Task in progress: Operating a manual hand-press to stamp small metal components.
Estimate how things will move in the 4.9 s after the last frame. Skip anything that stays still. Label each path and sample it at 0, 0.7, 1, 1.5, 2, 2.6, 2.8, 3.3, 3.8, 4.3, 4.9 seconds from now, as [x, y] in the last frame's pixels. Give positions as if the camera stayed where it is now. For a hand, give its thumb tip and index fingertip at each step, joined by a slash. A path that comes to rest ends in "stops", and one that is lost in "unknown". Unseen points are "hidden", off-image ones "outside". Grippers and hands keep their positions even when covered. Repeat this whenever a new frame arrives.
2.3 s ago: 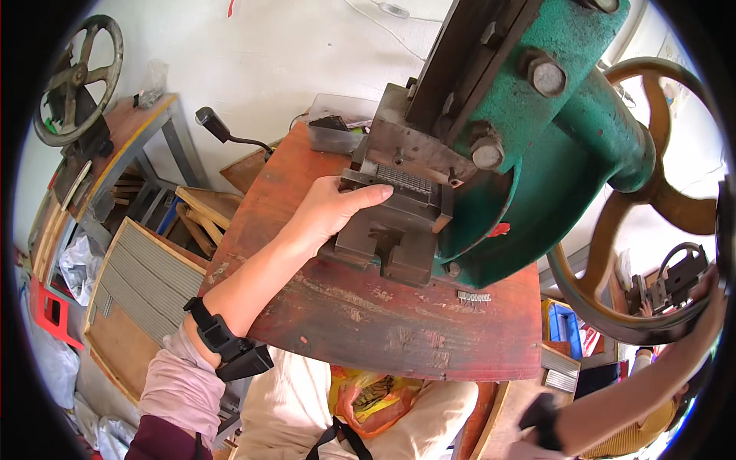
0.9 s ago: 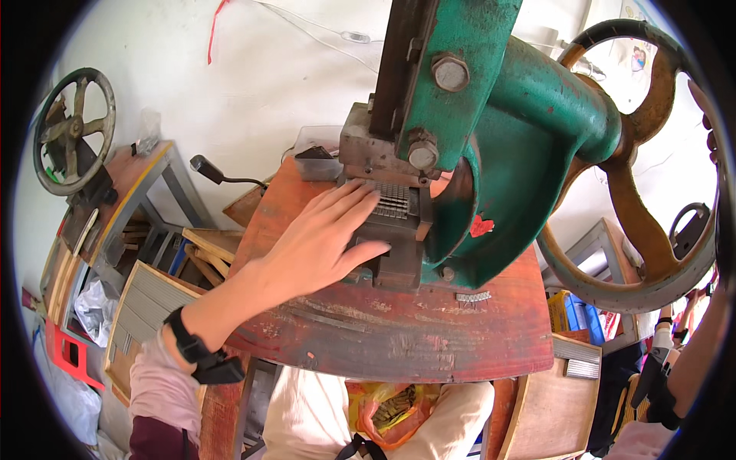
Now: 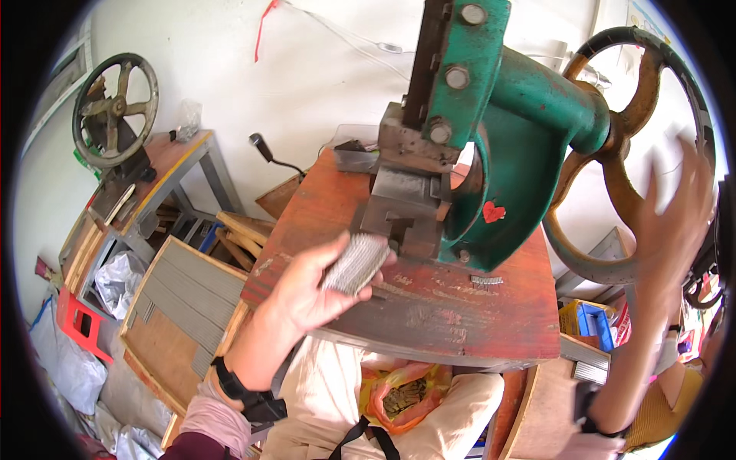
bundle of ribbed metal strips: [355, 263] [402, 399] hidden hidden hidden hidden hidden hidden hidden hidden hidden
bundle of ribbed metal strips: hidden hidden [203, 361] [209, 360] [208, 357] [247, 325] [381, 320] [396, 318] [390, 316] [392, 317] [407, 179]
left hand: [343, 230]/[382, 242] [402, 390]/[410, 394] [362, 372]/[372, 372] [208, 370]/[205, 354] [211, 374]/[205, 351] [243, 349]/[245, 314] [370, 342]/[383, 305] [384, 335]/[393, 295] [377, 336]/[386, 297] [379, 331]/[387, 293] [400, 183]/[363, 121]
right hand: [657, 148]/[674, 119] [493, 296]/[505, 288] [507, 294]/[515, 285] [507, 294]/[519, 291] [512, 292]/[521, 293] [500, 296]/[509, 286] [427, 335]/[445, 296] [406, 336]/[412, 300] [403, 335]/[408, 304] [401, 333]/[409, 302] [417, 190]/[455, 158]

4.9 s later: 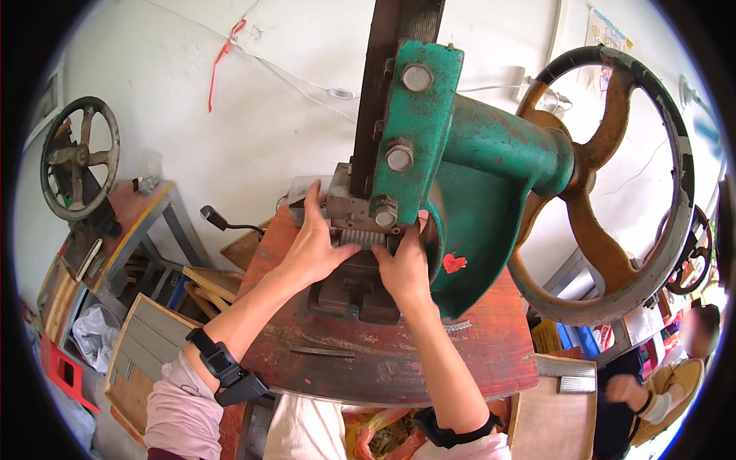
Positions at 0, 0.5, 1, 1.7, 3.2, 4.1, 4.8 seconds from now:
thin flat metal bar: [322, 352] [326, 354] [359, 250] [352, 240] [353, 249] stops
short row of small metal pieces: [457, 327] [457, 327] [457, 327] [457, 327] [452, 333] [448, 340] [447, 340]
left hand: [357, 243]/[314, 180] [316, 366]/[315, 348] [338, 253]/[343, 243] [331, 242]/[320, 222] [434, 335]/[439, 328] [430, 342]/[440, 334] [435, 344]/[442, 335]
right hand: [375, 247]/[411, 209] [380, 250]/[406, 220] [386, 247]/[416, 214] [489, 339]/[491, 328] [463, 339]/[464, 329] [454, 350]/[455, 340] [454, 343]/[454, 335]

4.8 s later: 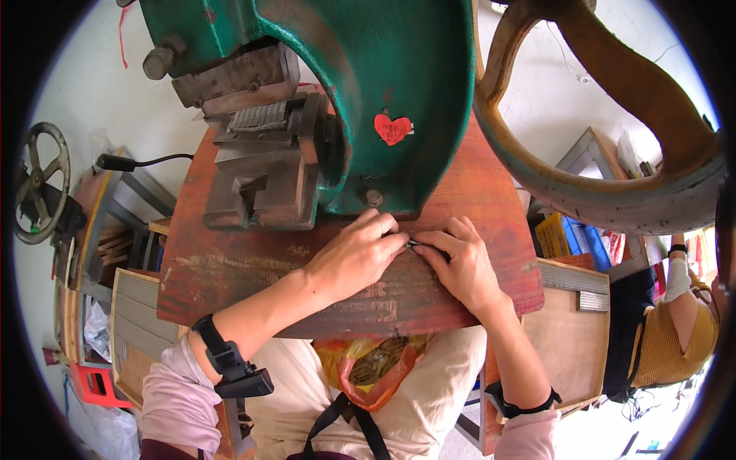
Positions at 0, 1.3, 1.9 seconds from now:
short row of small metal pieces: [411, 244] [394, 238] [350, 262]
left hand: [396, 251]/[404, 238] [381, 243]/[385, 230] [343, 260]/[351, 259]
right hand: [423, 248]/[422, 236] [411, 251]/[409, 241] [382, 251]/[376, 237]

